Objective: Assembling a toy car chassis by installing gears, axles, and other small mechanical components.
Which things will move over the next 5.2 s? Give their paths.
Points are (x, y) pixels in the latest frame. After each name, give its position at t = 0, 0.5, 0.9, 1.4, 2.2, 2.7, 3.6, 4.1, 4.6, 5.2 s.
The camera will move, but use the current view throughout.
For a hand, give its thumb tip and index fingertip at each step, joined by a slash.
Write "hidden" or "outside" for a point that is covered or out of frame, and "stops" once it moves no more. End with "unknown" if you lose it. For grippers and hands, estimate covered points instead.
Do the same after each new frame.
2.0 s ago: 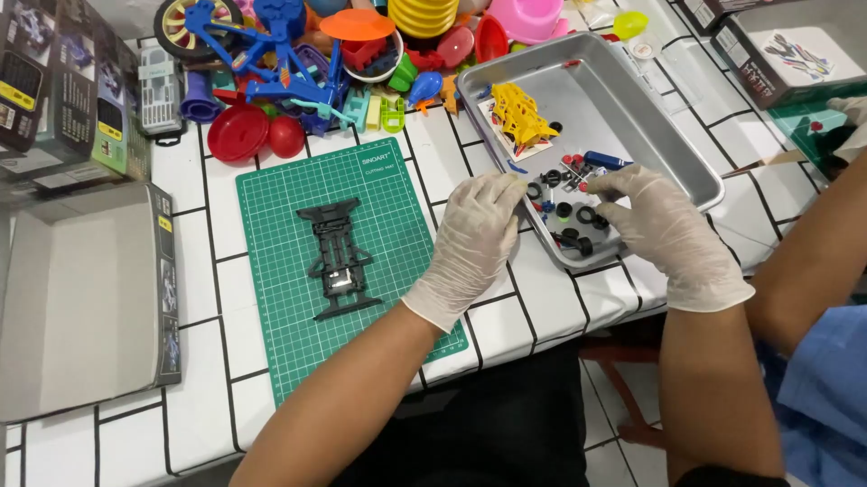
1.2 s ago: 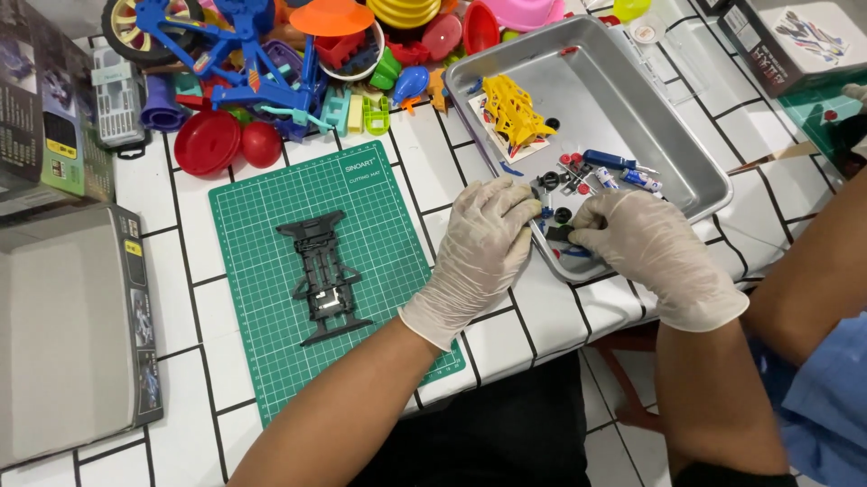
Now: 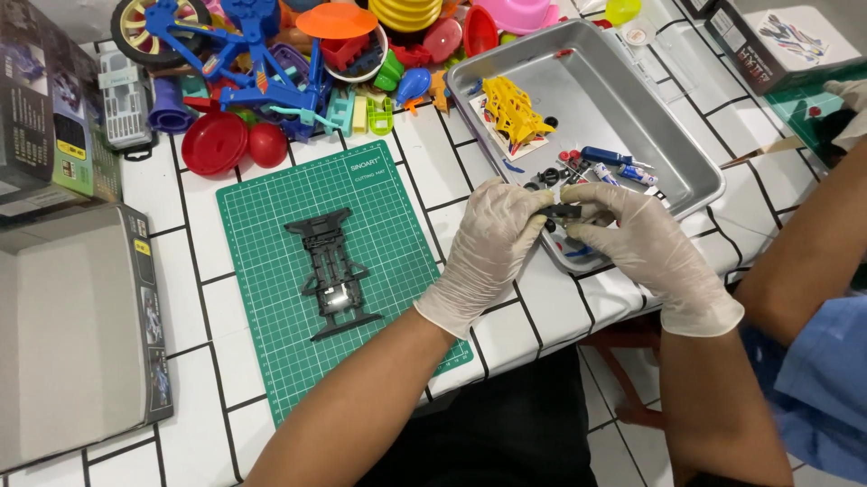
small black gear cover: (562, 211) (547, 197) (424, 222) (300, 227) (310, 232) stops
left hand: (542, 214)/(554, 191) (525, 200)/(529, 192) (393, 226)/(389, 213) (276, 239)/(275, 221) (293, 245)/(291, 236) (297, 248)/(296, 241) (301, 247)/(299, 245) stops
right hand: (569, 231)/(556, 197) (556, 208)/(553, 174) (436, 212)/(431, 201) (314, 229)/(298, 208) (324, 240)/(313, 234) (327, 241)/(312, 237) (330, 237)/(312, 235) (327, 240)/(311, 237) (326, 237)/(308, 238) (326, 231)/(308, 234)

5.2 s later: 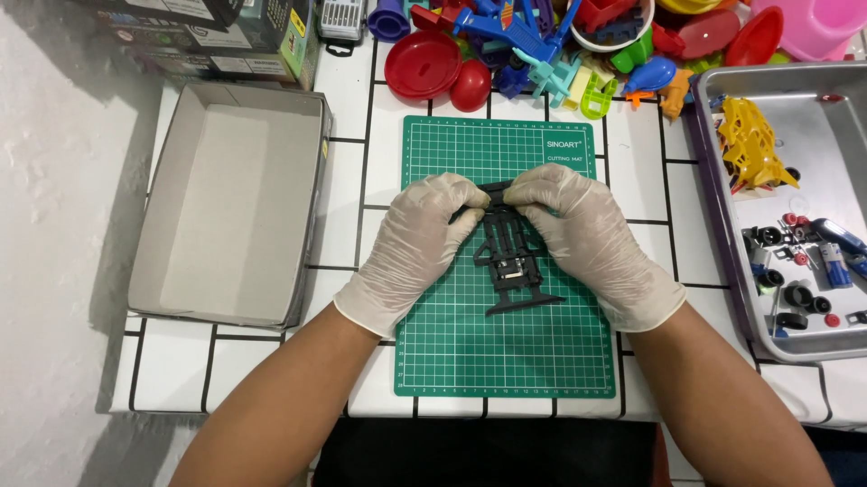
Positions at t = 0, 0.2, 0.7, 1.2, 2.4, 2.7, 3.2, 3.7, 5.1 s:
black toy car chassis: (508, 246) (510, 247) (504, 248) (506, 247) (491, 226) (489, 222) (491, 221) (486, 227) (501, 215)
small black gear cover: (497, 199) (497, 201) (499, 201) (498, 205) (502, 183) (501, 179) (497, 177) (494, 181) (509, 192)
left hand: (481, 211)/(486, 209) (481, 213)/(486, 211) (482, 218)/(485, 212) (490, 228)/(468, 208) (494, 185)/(488, 179) (488, 179)/(487, 171) (480, 181)/(480, 170) (484, 184)/(484, 176) (494, 190)/(494, 170)
right hand: (521, 203)/(505, 199) (521, 210)/(500, 206) (527, 213)/(507, 194) (528, 218)/(518, 189) (523, 195)/(513, 173) (522, 193)/(519, 171) (526, 189)/(522, 165) (508, 196)/(509, 171) (524, 198)/(529, 181)

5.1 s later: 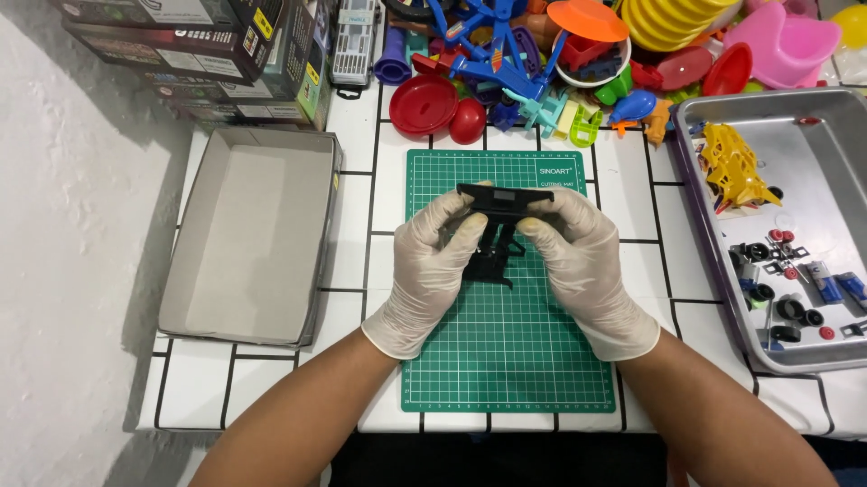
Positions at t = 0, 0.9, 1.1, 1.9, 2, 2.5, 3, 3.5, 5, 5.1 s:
black toy car chassis: (496, 238) (499, 235) (504, 232) (507, 231) (509, 230) (495, 248) (493, 250) (492, 252) (500, 260) (500, 260)
left hand: (488, 216)/(488, 197) (492, 220)/(489, 199) (503, 225)/(496, 202) (505, 226)/(498, 205) (503, 226)/(497, 204) (492, 218)/(487, 215) (481, 207)/(482, 202) (481, 209)/(482, 204) (497, 212)/(495, 220) (498, 212)/(496, 220)
right hand: (517, 222)/(521, 207) (521, 223)/(522, 209) (520, 223)/(522, 209) (520, 227)/(525, 210) (524, 225)/(529, 207) (510, 223)/(512, 210) (508, 218)/(493, 212) (507, 218)/(494, 208) (513, 230)/(501, 196) (517, 227)/(503, 197)

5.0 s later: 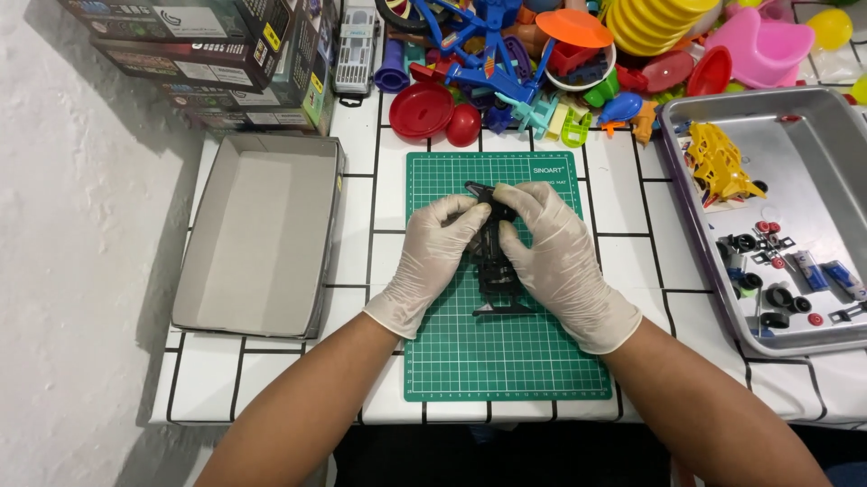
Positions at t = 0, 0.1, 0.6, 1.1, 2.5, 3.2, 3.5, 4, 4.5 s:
black toy car chassis: (494, 252) (494, 252) (489, 247) (486, 246) (491, 256) (491, 262) (494, 269) (507, 278) (520, 286)
left hand: (491, 207)/(489, 214) (492, 207)/(490, 214) (483, 200)/(485, 209) (481, 199)/(482, 208) (482, 214)/(475, 211) (476, 222)/(470, 219) stops
right hand: (506, 223)/(493, 190) (509, 219)/(495, 191) (527, 212)/(503, 191) (529, 203)/(512, 177) (522, 200)/(521, 170) (515, 218)/(501, 198) (519, 210)/(499, 199) (525, 208)/(503, 199) (543, 211)/(516, 195)

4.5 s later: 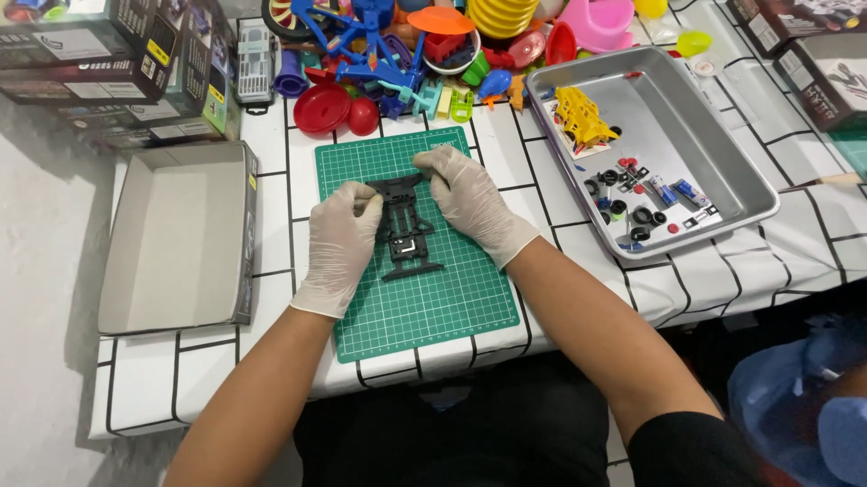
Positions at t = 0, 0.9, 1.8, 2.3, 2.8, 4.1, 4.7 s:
black toy car chassis: (404, 226) (406, 228) (422, 255) stops
small blue plastic wheel: hidden hidden (657, 187) (659, 186) (663, 181) (466, 159) (450, 170)
left hand: (378, 198)/(376, 195) (411, 190)/(403, 163) (504, 221)/(504, 201) (636, 198)/(630, 200) (628, 194)/(633, 201) (442, 188)/(438, 180) (448, 181)/(442, 175)
right hand: (437, 174)/(409, 163) (621, 192)/(597, 191) (659, 193)/(650, 182) (665, 189)/(652, 183) (666, 184)/(659, 178) (473, 147)/(457, 156) (472, 153)/(453, 161)

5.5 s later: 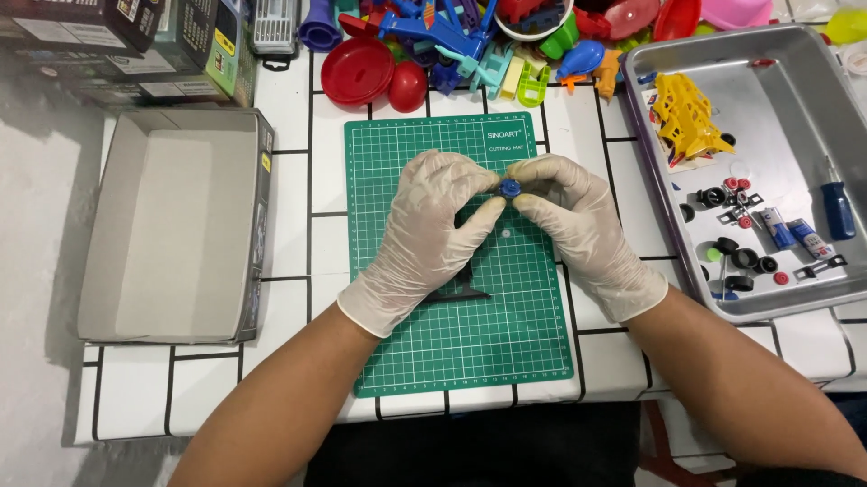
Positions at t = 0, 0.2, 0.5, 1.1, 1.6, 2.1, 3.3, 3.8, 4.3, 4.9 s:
small blue plastic wheel: (509, 188) (511, 189) (508, 195) (513, 197) (511, 216) (510, 219) (508, 224) (509, 226) (507, 230) (512, 207)
left hand: (508, 199)/(499, 183) (506, 196)/(501, 184) (502, 203)/(497, 189) (510, 210)/(500, 190) (506, 228)/(498, 215) (504, 235)/(497, 217) (510, 240)/(494, 222) (508, 240)/(495, 225) (507, 238)/(495, 226) (517, 226)/(502, 205)
right hand: (509, 195)/(511, 175) (508, 197)/(511, 180) (506, 202)/(509, 185) (508, 211)/(515, 183) (504, 232)/(507, 206) (504, 237)/(501, 211) (505, 217)/(504, 215) (504, 219)/(507, 220) (504, 222)/(506, 224) (533, 186)/(517, 182)

